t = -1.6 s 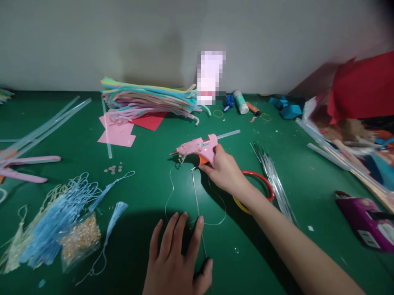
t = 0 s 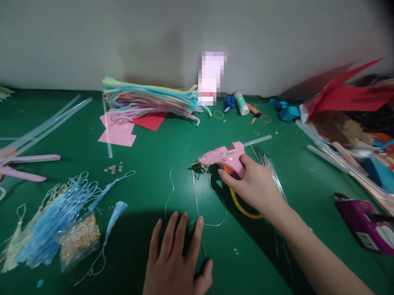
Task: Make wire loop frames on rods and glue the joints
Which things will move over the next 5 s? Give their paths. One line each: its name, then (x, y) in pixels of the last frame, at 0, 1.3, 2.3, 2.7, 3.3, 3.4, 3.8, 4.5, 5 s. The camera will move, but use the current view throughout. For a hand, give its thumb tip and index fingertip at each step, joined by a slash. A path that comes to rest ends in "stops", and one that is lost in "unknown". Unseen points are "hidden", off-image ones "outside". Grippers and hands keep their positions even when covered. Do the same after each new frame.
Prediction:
pink hot glue gun: (227, 157) (218, 154) (225, 148) (228, 158) (221, 160) stops
right hand: (221, 170)/(238, 172) (210, 172)/(218, 165) (212, 166)/(227, 162) (230, 171)/(237, 169) (228, 174)/(233, 171) stops

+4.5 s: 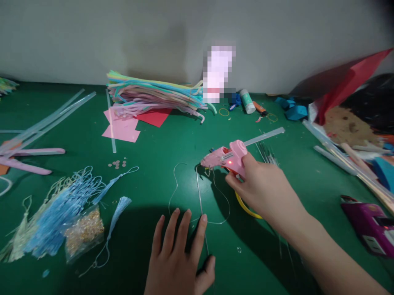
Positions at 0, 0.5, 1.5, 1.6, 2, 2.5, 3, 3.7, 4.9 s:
pink hot glue gun: (228, 157) (227, 157) (226, 159) (227, 159) (226, 158) (229, 160) (260, 136) (253, 140) (253, 140)
right hand: (234, 172)/(238, 170) (234, 172)/(237, 170) (235, 173)/(236, 171) (235, 173)/(236, 171) (235, 174)/(236, 170) (233, 174)/(238, 171) (248, 148)/(267, 151) (208, 166)/(210, 164) (211, 165)/(209, 169)

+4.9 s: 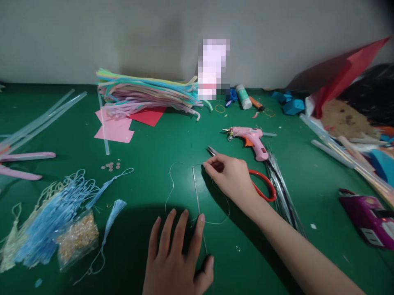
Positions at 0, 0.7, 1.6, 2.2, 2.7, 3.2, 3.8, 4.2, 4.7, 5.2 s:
left hand: (213, 250)/(204, 218) (213, 250)/(205, 219) (214, 251)/(206, 218) (214, 251)/(205, 218) (215, 252)/(208, 217) (212, 250)/(206, 214) (210, 249)/(205, 213) (204, 245)/(205, 213) (202, 246)/(204, 213) (199, 246)/(204, 213)

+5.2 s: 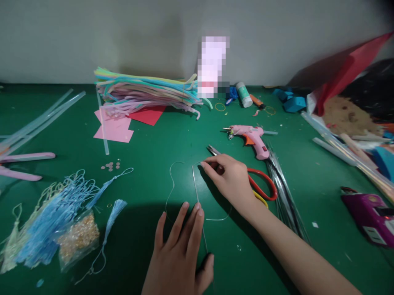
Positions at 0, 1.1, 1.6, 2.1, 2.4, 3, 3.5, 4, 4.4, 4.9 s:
left hand: (200, 245)/(205, 212) (201, 246)/(205, 211) (199, 245)/(203, 210) (200, 245)/(203, 211) (200, 245)/(203, 211) (199, 245)/(203, 210) (201, 246)/(203, 211) (203, 247)/(204, 210) (204, 248)/(202, 211) (173, 220)/(172, 176)
right hand: (205, 164)/(204, 165) (227, 190)/(222, 184) (213, 229)/(205, 216) (219, 224)/(210, 221) (216, 226)/(208, 218) (219, 225)/(207, 221) (217, 226)/(207, 220) (213, 210)/(208, 191) (204, 203)/(209, 163) (209, 196)/(207, 170)

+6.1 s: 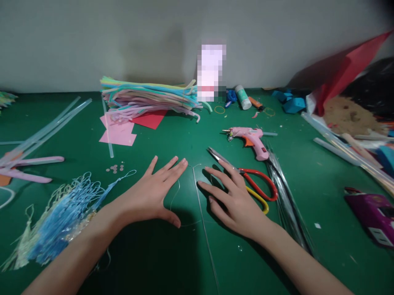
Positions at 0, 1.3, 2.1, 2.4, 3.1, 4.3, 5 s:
pink hot glue gun: (250, 137) (250, 137) (250, 137) (250, 137) (249, 135) (231, 159) (229, 160)
curved silver wire half-loop: (179, 188) (180, 189) (180, 189) (180, 188) (176, 191) (183, 199) (183, 200)
left hand: (182, 227)/(188, 162) (180, 230)/(187, 161) (181, 230)/(188, 163) (182, 231)/(187, 162) (177, 174)/(172, 165) (185, 170)/(184, 176) (185, 171)/(184, 177)
right hand: (213, 198)/(199, 185) (226, 187)/(212, 177) (216, 199)/(200, 195) (219, 195)/(204, 188) (245, 139)/(257, 138) (228, 169)/(240, 174) (228, 169)/(238, 174)

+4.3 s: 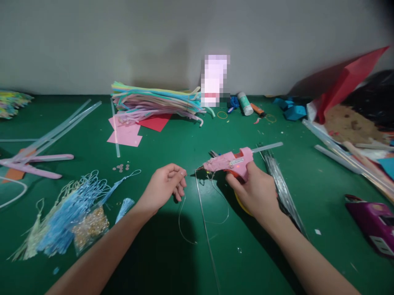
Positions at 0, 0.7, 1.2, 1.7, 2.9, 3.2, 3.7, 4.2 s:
pink hot glue gun: (232, 162) (230, 163) (230, 163) (230, 163) (253, 143) (251, 143) stops
right hand: (230, 172)/(241, 177) (229, 172)/(239, 177) (230, 172)/(239, 177) (230, 172)/(239, 177) (248, 148)/(256, 151) (244, 151)/(259, 150) (241, 152)/(257, 151) (210, 175)/(209, 175)

